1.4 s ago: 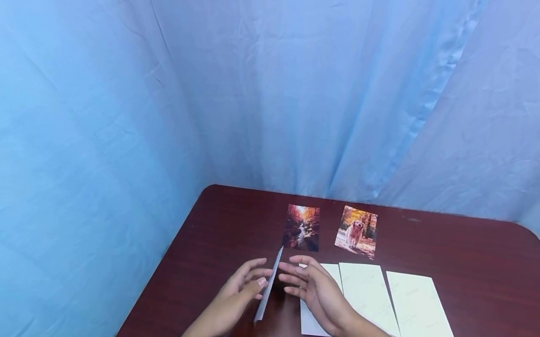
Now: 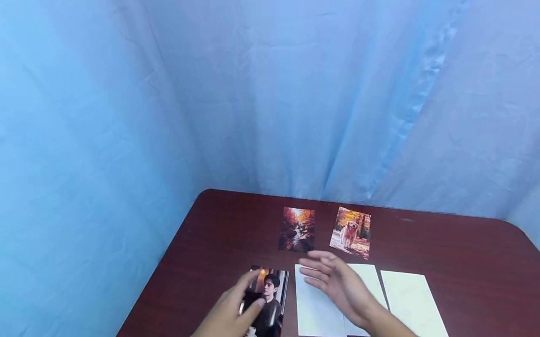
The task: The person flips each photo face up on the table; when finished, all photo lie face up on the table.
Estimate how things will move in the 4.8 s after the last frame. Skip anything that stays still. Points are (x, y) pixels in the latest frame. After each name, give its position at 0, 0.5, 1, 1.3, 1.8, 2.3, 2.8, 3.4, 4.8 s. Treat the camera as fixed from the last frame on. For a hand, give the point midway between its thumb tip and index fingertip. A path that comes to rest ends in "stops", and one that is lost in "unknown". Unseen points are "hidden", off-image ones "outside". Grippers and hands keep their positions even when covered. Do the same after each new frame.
photo of a young man: (266, 302) (259, 293) stops
photo of a purple sunset: (319, 302) (320, 300) (317, 300) (313, 296) (315, 293) (325, 295) (329, 294) (316, 297) (309, 291)
photo of a motorcycle: (366, 295) (371, 301) (379, 298) (379, 298) (379, 298) (379, 298) (379, 298) (379, 298) (381, 303)
photo with a white back: (412, 305) (412, 305) (412, 305) (412, 305) (412, 305) (412, 305) (412, 305) (412, 305) (435, 314)
left hand: (268, 280) (306, 291) (303, 268) (308, 272) (322, 282) (330, 275) (325, 269) (306, 273) (363, 290)
right hand: (318, 253) (355, 277) (350, 268) (340, 267) (347, 265) (347, 261) (340, 259) (315, 271) (425, 292)

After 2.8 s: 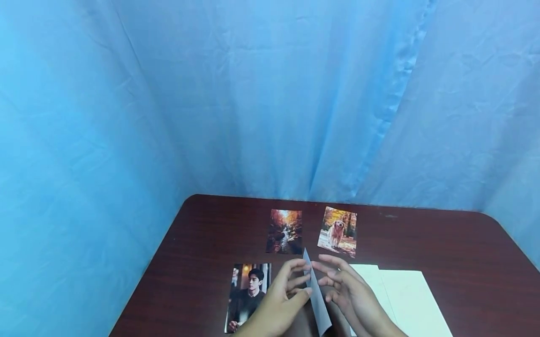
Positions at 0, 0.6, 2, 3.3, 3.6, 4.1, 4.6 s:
photo of a purple sunset: (317, 295) (306, 299) (299, 294) stops
photo of a motorcycle: (368, 293) (368, 293) (368, 300) (366, 301) (361, 300) (357, 299) (362, 298)
photo with a white back: (412, 303) (412, 303) (419, 308) (424, 308) stops
left hand: (314, 270) (295, 275) (351, 288) (358, 298) stops
right hand: (328, 258) (304, 273) (410, 286) (393, 295) (388, 293) (388, 289) (401, 278)

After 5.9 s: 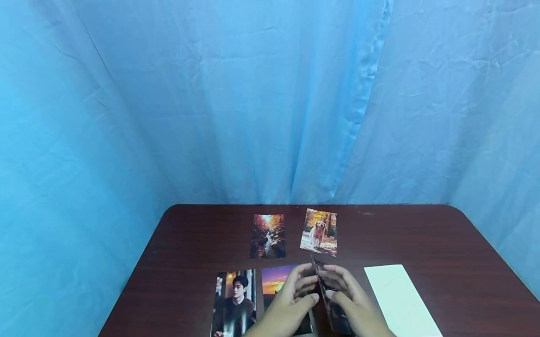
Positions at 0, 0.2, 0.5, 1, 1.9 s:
left hand: (319, 275) (322, 281) (340, 284) unknown
right hand: (329, 274) (330, 277) (358, 276) (418, 284) (414, 274)

